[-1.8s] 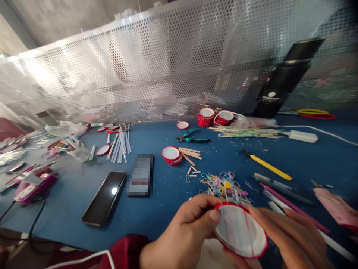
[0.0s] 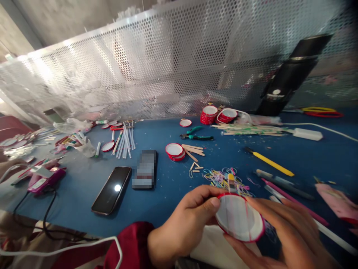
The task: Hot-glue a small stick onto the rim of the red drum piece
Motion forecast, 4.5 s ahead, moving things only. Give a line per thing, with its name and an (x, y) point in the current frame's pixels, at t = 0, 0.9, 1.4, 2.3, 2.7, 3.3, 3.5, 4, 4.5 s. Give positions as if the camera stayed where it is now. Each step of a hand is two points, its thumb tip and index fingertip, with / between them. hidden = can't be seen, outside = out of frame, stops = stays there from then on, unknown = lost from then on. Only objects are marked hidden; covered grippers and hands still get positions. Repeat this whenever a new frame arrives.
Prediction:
red-rimmed drum piece with rubber bands: (239, 217) (239, 216) (239, 216) (238, 214) (238, 212) (241, 206) (243, 200) (239, 203) (254, 190)
left hand: (226, 197)/(228, 197) (227, 195)/(224, 194) (228, 195)/(226, 198) (229, 199)/(227, 197) (230, 199)/(230, 194) (229, 221)/(215, 193) outside/(222, 221) outside/(226, 227) (243, 258)/(240, 224)
right hand: (232, 220)/(245, 198) (230, 222)/(244, 198) (229, 222)/(245, 200) (230, 219)/(247, 197) (229, 220)/(246, 196) (230, 218)/(253, 192) (232, 212)/(255, 188) (232, 213)/(249, 190) (245, 198)/(264, 181)

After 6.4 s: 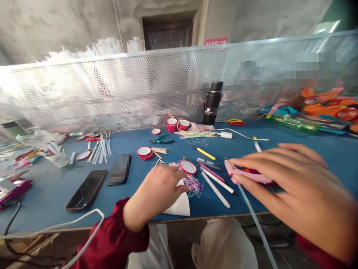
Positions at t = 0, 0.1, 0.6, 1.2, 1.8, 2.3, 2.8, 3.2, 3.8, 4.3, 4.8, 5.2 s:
small wooden stick: hidden hidden hidden hidden (185, 161) (205, 167) (195, 162) (189, 172) (188, 172) (188, 173) stops
pink hot glue gun: (246, 176) (246, 176) (246, 176) (246, 176) (246, 176) (246, 176) (246, 176) (240, 175) (259, 160) (267, 197) (241, 204) (239, 204)
left hand: (188, 186)/(188, 180) (193, 188)/(193, 183) (148, 164)/(150, 168) (153, 163)/(154, 166) (186, 160)/(181, 164) (210, 167)/(199, 167) (198, 167)/(189, 163) (190, 175)/(183, 167) (189, 174)/(184, 168) (188, 177)/(184, 169) stops
right hand: (232, 174)/(231, 164) (215, 167)/(213, 161) (188, 153)/(187, 154) (163, 160)/(164, 160) (183, 158)/(188, 160) (204, 161)/(208, 165) (230, 154)/(222, 152) (254, 177)/(245, 174) (257, 163)/(254, 162) (264, 203)/(232, 192) (245, 212)/(222, 206) (243, 211)/(222, 209)

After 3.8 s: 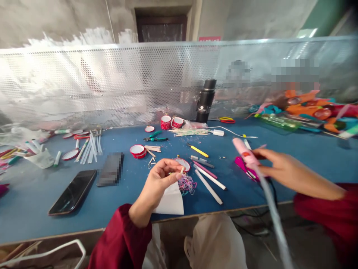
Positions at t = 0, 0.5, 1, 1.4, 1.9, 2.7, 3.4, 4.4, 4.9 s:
pink hot glue gun: (249, 156) (257, 193) (233, 200) (231, 200) stops
right hand: (248, 159)/(244, 159) (255, 198)/(225, 188) (237, 208)/(215, 203) (235, 207)/(215, 205) (233, 205)/(215, 206) (232, 203)/(215, 195) (233, 201)/(218, 196) (231, 204)/(218, 202) (231, 202)/(217, 198)

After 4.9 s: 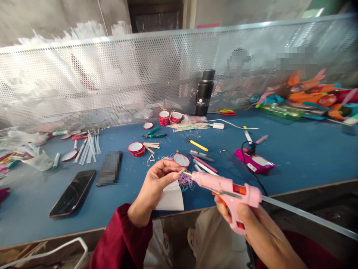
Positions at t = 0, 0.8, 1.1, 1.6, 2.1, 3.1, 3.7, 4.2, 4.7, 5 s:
red-rimmed drum piece with rubber bands: (181, 160) (181, 160) (181, 160) (181, 160) (181, 160) (182, 157) (187, 180) (181, 181) stops
small wooden stick: (181, 172) (181, 172) (181, 171) (179, 169) (173, 162) (168, 159) (170, 162) (172, 166) stops
pink hot glue gun: (230, 194) (230, 193) (245, 197) (248, 157) (233, 160) stops
left hand: (179, 174)/(177, 167) (179, 173)/(176, 167) (179, 172)/(176, 166) (177, 170)/(174, 164) (170, 163)/(167, 158) (165, 161)/(162, 154) (168, 163)/(166, 157) stops
right hand: (231, 197)/(217, 193) (232, 197)/(217, 190) (243, 203)/(221, 196) (248, 160)/(246, 157) (238, 163)/(232, 156) (178, 163)/(184, 154) (187, 191)/(187, 166) (182, 191)/(182, 168) stops

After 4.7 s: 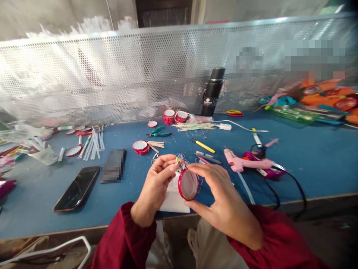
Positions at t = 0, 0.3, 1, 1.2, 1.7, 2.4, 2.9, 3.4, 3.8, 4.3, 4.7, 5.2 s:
red-rimmed drum piece with rubber bands: (189, 185) (188, 185) (188, 184) (188, 185) (194, 178) (187, 183) (186, 183) (186, 184) (193, 178) (199, 170) (189, 160) (185, 155)
left hand: (176, 165)/(174, 158) (176, 164)/(174, 158) (177, 164)/(174, 158) (177, 165)/(174, 157) (172, 160)/(177, 156) (171, 158)/(177, 156) (173, 159)/(176, 159) (173, 160)/(176, 159) (168, 158)/(178, 155) (186, 170)/(183, 174) (178, 162)/(174, 168) (176, 157)/(171, 164)
right hand: (186, 194)/(189, 170) (187, 195)/(188, 170) (185, 194)/(187, 170) (185, 195)/(187, 170) (190, 182)/(193, 164) (186, 188)/(186, 169) (184, 188)/(185, 169) (183, 188)/(185, 170) (185, 183)/(194, 160) (187, 178)/(212, 142) (192, 175)/(187, 177) (218, 170)/(208, 183)

